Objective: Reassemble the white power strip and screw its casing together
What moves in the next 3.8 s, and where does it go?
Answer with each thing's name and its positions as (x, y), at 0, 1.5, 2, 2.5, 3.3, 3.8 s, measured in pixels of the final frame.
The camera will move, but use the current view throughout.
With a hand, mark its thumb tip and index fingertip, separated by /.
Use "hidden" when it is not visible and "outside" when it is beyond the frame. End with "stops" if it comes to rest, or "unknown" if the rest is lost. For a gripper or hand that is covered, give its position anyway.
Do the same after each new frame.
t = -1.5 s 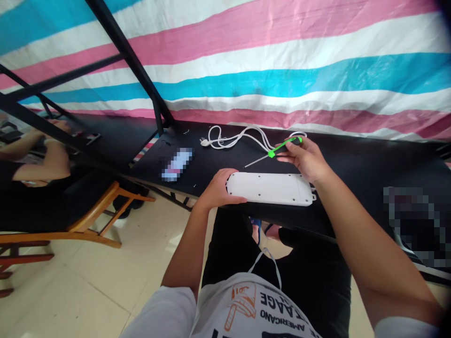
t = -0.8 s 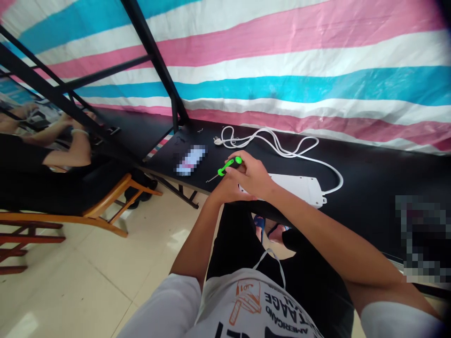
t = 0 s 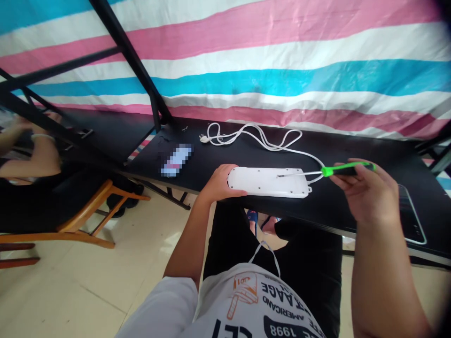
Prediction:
green and black screwdriver: (328, 172) (359, 200) (362, 201) (362, 202) (359, 200) (359, 204)
right hand: (354, 168)/(350, 162) (390, 209)/(387, 196) (398, 213)/(395, 197) (400, 217)/(399, 197) (392, 204)/(394, 196) (386, 202)/(391, 207)

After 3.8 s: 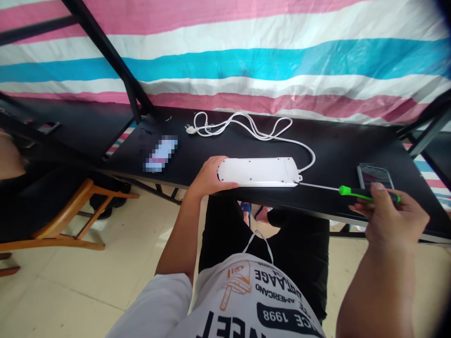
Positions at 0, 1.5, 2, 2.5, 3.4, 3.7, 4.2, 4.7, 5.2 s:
green and black screwdriver: (346, 191) (321, 131) (334, 126) (328, 125) (308, 112) (311, 113) (312, 114) (313, 116) (313, 117)
white power strip: (257, 172) (260, 166) (263, 158) stops
left hand: (237, 186)/(230, 159) (236, 182)/(233, 155) (255, 173)/(262, 149) (260, 172)/(266, 154) stops
right hand: (371, 187)/(375, 192) (346, 110)/(333, 116) (368, 101)/(355, 115) (363, 92)/(337, 118) (338, 80)/(320, 85) (346, 82)/(330, 83) (330, 90)/(332, 85) (318, 97)/(334, 95) (326, 94)/(332, 95)

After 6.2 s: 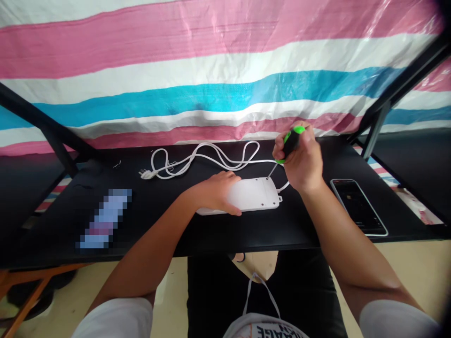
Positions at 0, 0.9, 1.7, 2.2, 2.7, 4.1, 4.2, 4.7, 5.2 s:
green and black screwdriver: (283, 157) (282, 157) (281, 157) (298, 154) (286, 157) (275, 160) (273, 159) (274, 160) (280, 162)
left hand: (241, 216)/(242, 186) (240, 216)/(242, 186) (239, 217)/(242, 187) (243, 217)/(245, 186) (250, 222)/(248, 191) stops
right hand: (297, 129)/(292, 135) (292, 133)/(289, 132) (285, 135)/(296, 138) (329, 128)/(316, 126) (313, 129)/(299, 130) (286, 144)/(283, 131) (292, 139)/(273, 133) (283, 142)/(282, 135) (278, 145)/(291, 138)

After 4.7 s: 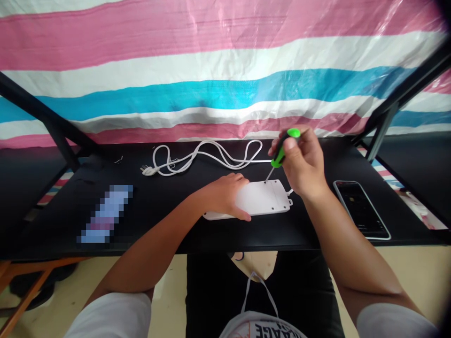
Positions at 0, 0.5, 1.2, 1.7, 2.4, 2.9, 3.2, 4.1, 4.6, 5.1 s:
green and black screwdriver: (278, 160) (284, 162) (279, 158) (279, 160) (279, 160) (279, 161) (276, 162) (295, 157) (282, 166) (278, 177)
white power strip: (247, 200) (247, 200) (247, 200) (246, 200) (247, 200) (247, 200) (247, 200) (241, 192) stops
left hand: (250, 222)/(249, 193) (250, 222)/(248, 192) (249, 222)/(249, 192) (250, 222)/(248, 192) (250, 222)/(249, 191) (250, 222)/(250, 191) (249, 222)/(249, 191) (244, 211)/(244, 183) (242, 208)/(243, 180) (242, 209)/(244, 179)
right hand: (289, 141)/(287, 134) (284, 144)/(297, 137) (301, 131)/(287, 134) (289, 139)/(291, 136) (304, 131)/(279, 131) (304, 131)/(278, 134) (282, 144)/(279, 142) (333, 115)/(305, 124) (305, 126)/(285, 133) (289, 159)/(287, 148)

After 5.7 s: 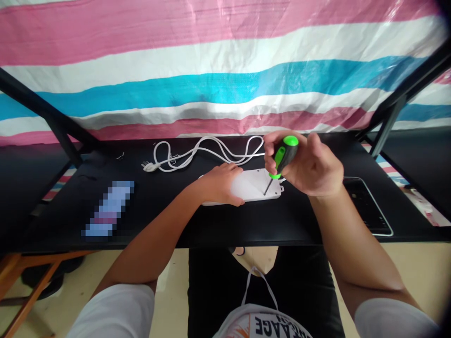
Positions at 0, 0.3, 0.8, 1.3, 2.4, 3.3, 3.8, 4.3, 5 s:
right hand: (315, 130)/(273, 143) (304, 143)/(287, 141) (308, 139)/(281, 139) (310, 131)/(275, 141) (284, 161)/(285, 149) (287, 169)/(282, 153) (296, 158)/(282, 153) (300, 155)/(271, 162) (316, 144)/(300, 145)

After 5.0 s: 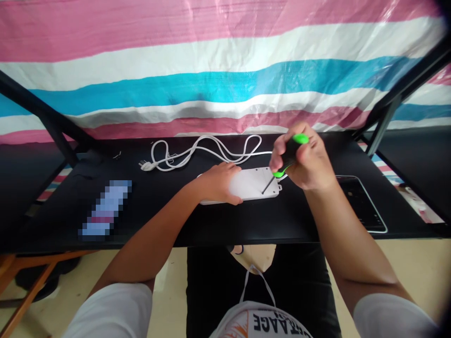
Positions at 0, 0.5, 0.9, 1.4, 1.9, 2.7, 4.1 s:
green and black screwdriver: (280, 170) (292, 165) (289, 169) (290, 176) (293, 171) (290, 169) (291, 184)
right hand: (312, 142)/(297, 144) (319, 133)/(301, 138) (327, 135)/(296, 142) (318, 158)/(300, 151) (312, 150)/(306, 139) (309, 151)/(300, 141) (338, 173)/(304, 170)

